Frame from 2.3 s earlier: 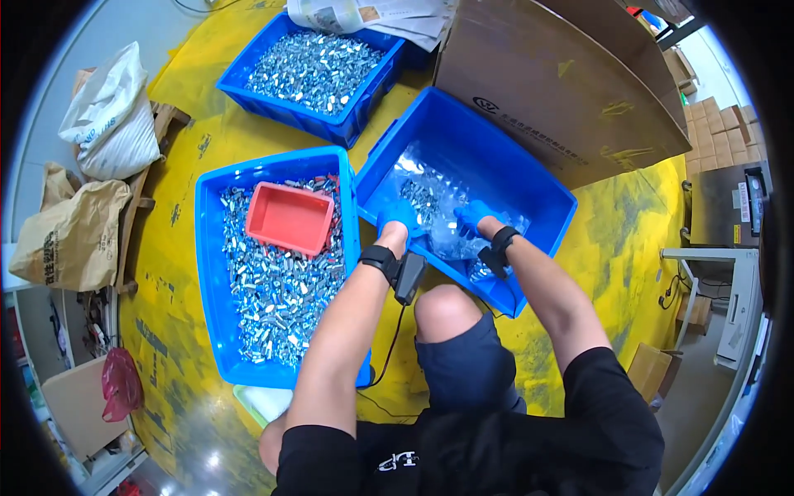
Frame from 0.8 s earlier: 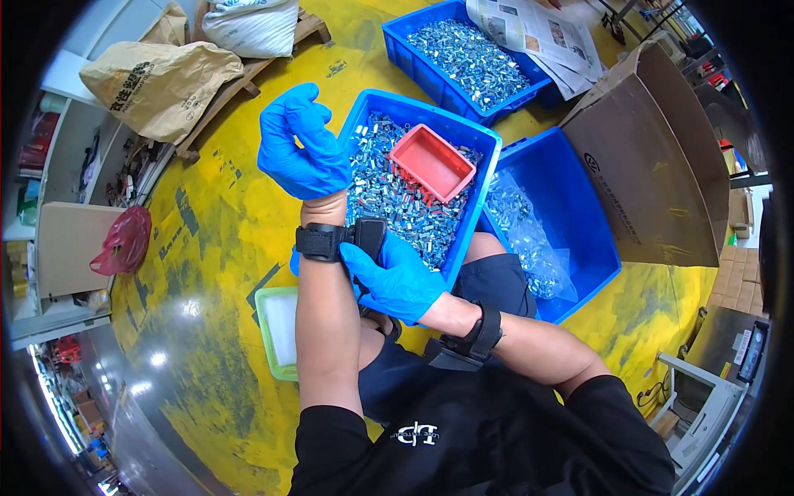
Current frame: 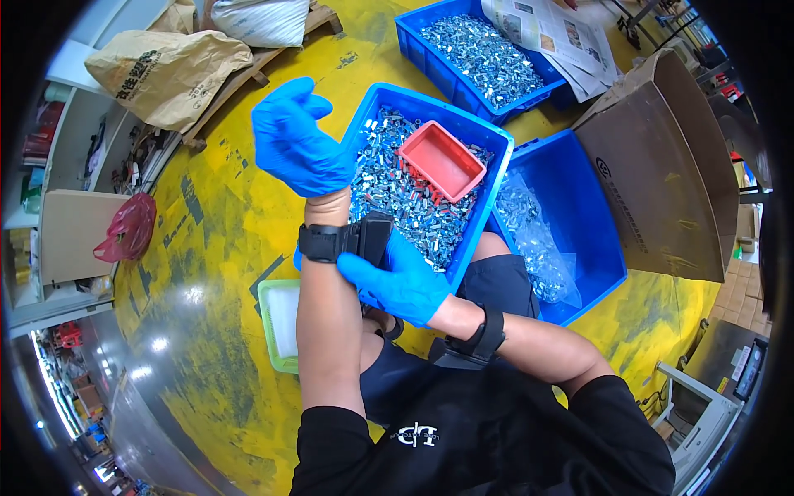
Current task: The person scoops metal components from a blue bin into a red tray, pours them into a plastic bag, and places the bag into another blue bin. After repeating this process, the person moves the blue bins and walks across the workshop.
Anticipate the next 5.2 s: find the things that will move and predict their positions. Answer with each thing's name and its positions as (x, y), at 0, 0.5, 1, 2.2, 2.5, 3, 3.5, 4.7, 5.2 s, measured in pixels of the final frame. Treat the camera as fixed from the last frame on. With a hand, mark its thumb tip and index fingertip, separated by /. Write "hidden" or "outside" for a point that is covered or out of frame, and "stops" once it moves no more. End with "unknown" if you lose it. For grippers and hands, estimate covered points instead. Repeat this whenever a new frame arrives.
small red tray: (442, 161) (439, 160) (432, 162) (397, 133) (406, 149) (422, 170) (431, 173) (425, 189) (427, 186)
left hand: (279, 101)/(305, 87) (308, 142)/(341, 153) (358, 217)/(347, 218) (373, 231)/(327, 227) (377, 225)/(327, 221) (382, 212)/(341, 217) (376, 207)/(344, 217) (388, 208)/(368, 217) (440, 167)/(427, 169)
right hand: (352, 259)/(351, 245) (459, 156)/(468, 140) (449, 151)/(447, 133) (411, 154)/(410, 129) (423, 171)/(423, 147) (431, 192)/(440, 163) (438, 198)/(448, 173) (423, 218)/(443, 197) (441, 189)/(440, 184)

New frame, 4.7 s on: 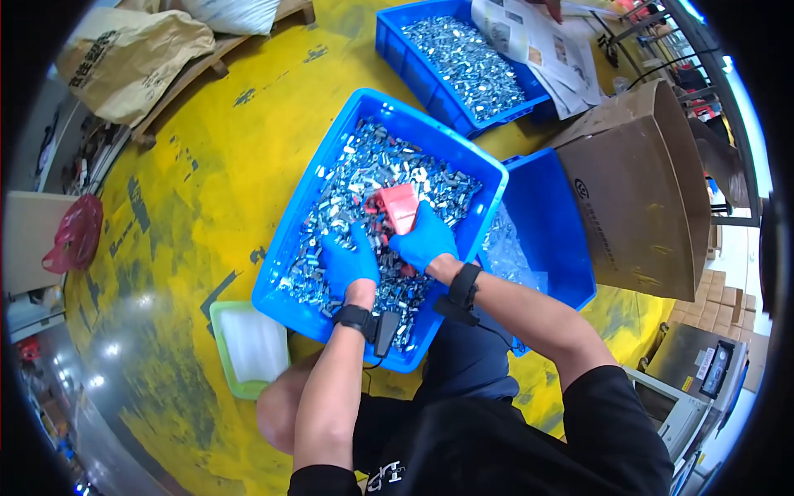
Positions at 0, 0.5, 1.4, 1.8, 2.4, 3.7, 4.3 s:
left hand: (354, 228)/(331, 237) (419, 187)/(400, 187) (396, 294)/(367, 247) (394, 261)/(380, 245) (365, 217)/(346, 185) (410, 215)/(399, 201) (190, 296)/(202, 298)
right hand: (394, 242)/(416, 218) (415, 209)/(411, 202) (421, 204)/(419, 197) (422, 205)/(417, 195) (419, 209)/(414, 202) (424, 226)/(424, 223) (425, 220)/(427, 225)

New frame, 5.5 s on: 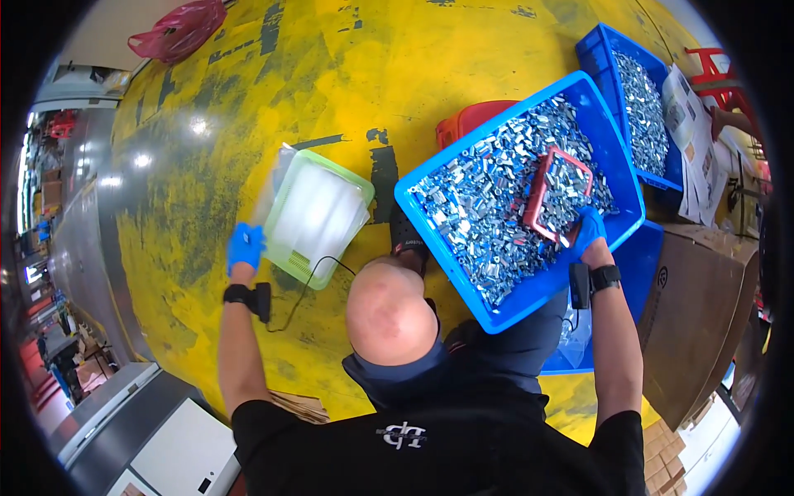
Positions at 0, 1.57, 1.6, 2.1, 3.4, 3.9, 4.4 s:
small red tray: (558, 196) (594, 221) (593, 222) (582, 233) (558, 212) (573, 204) (589, 182)
clear plastic bag: (270, 188) (539, 128) (536, 130) (521, 151) (551, 157) (560, 158) (586, 172)
left hand: (262, 225)/(257, 233) (510, 178)/(513, 168) (508, 179)/(509, 169) (498, 189)/(484, 187) (517, 165)/(503, 164) (533, 160)/(522, 160) (553, 151)/(543, 154)
right hand: (574, 211)/(564, 204) (605, 235)/(600, 223) (603, 236)/(599, 227) (597, 246)/(593, 253) (572, 196)/(571, 199) (576, 170)/(579, 177) (588, 128)/(593, 125)

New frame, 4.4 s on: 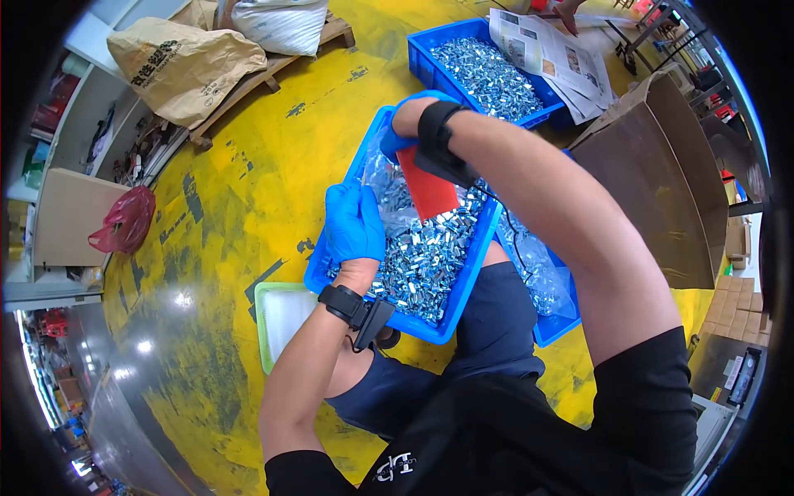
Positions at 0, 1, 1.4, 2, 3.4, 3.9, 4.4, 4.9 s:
small red tray: (428, 184) (411, 158) (437, 217) (416, 213) (439, 211) stops
clear plastic bag: (390, 188) (364, 163) (391, 170) (383, 177) stops
left hand: (370, 192)/(368, 198) (325, 149)/(322, 160) (330, 147)/(335, 168) (373, 278)/(332, 238) (408, 251)/(389, 238) (388, 310)/(369, 248) (405, 275)/(379, 245) (403, 238)/(398, 236)
right hand: (394, 149)/(405, 140) (405, 134)/(409, 134) (470, 227)/(460, 198) (444, 230)/(441, 213) (457, 198)/(459, 187) (422, 271)/(422, 252) (400, 258)/(409, 251) (417, 247)/(411, 248)

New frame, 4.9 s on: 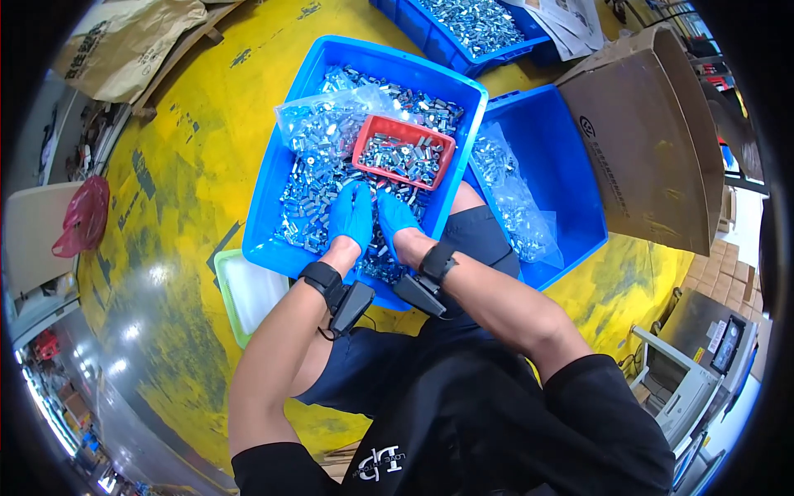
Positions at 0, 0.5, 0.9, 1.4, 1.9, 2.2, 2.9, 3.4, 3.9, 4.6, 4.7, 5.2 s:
small red tray: (403, 153) (403, 153) (403, 153) (403, 153) (403, 153) (403, 153) (403, 153) (387, 164) (387, 180) (395, 168) (396, 162) (391, 158)
clear plastic bag: (329, 122) (329, 122) (329, 122) (329, 122) (329, 122) (329, 122) (354, 109) (335, 112) (340, 117) (331, 117) stops
left hand: (364, 186)/(359, 184) (360, 143)/(360, 140) (363, 272)/(334, 208) (366, 241)/(348, 205) (380, 224)/(382, 194) (395, 156)/(394, 134) (345, 108)/(358, 124) (327, 123)/(336, 132) (336, 126)/(344, 140) (334, 165)/(340, 174) (336, 169)/(344, 179) (343, 169)/(352, 180)
right hand: (381, 195)/(375, 196) (415, 151)/(411, 140) (390, 230)/(390, 211) (374, 235)/(377, 218) (375, 195)/(372, 199) (388, 137)/(374, 147) (412, 135)/(411, 129) (410, 141)/(406, 136) (410, 157)/(401, 148) (437, 159)/(438, 162) (439, 156)/(441, 159) (422, 145)/(424, 146)

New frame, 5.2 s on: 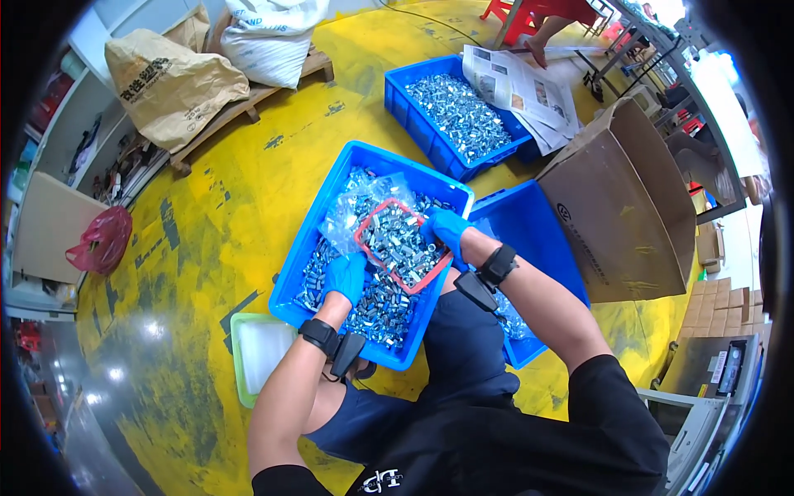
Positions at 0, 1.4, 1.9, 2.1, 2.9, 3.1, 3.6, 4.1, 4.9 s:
small red tray: (402, 246) (404, 202) (360, 294) (359, 283) (359, 283) (359, 283) (359, 283) (343, 289) (220, 334)
clear plastic bag: (360, 208) (343, 201) (357, 201) (360, 204) (547, 213) (556, 250) (548, 306) (546, 292) (546, 292)
left hand: (361, 254)/(367, 264) (344, 226)/(358, 239) (332, 227)/(342, 244) (341, 231)/(348, 247) (505, 194)/(509, 209) (536, 250)/(536, 262) (523, 262)/(525, 253) (325, 268)/(313, 254) (213, 344)/(215, 353)
right hand: (425, 237)/(427, 238) (426, 192)/(410, 166) (362, 258)/(370, 242) (383, 173)/(393, 165) (588, 198)/(579, 183) (590, 247)/(585, 247) (572, 313)/(569, 317) (516, 264)/(516, 272) (437, 287)/(440, 285)

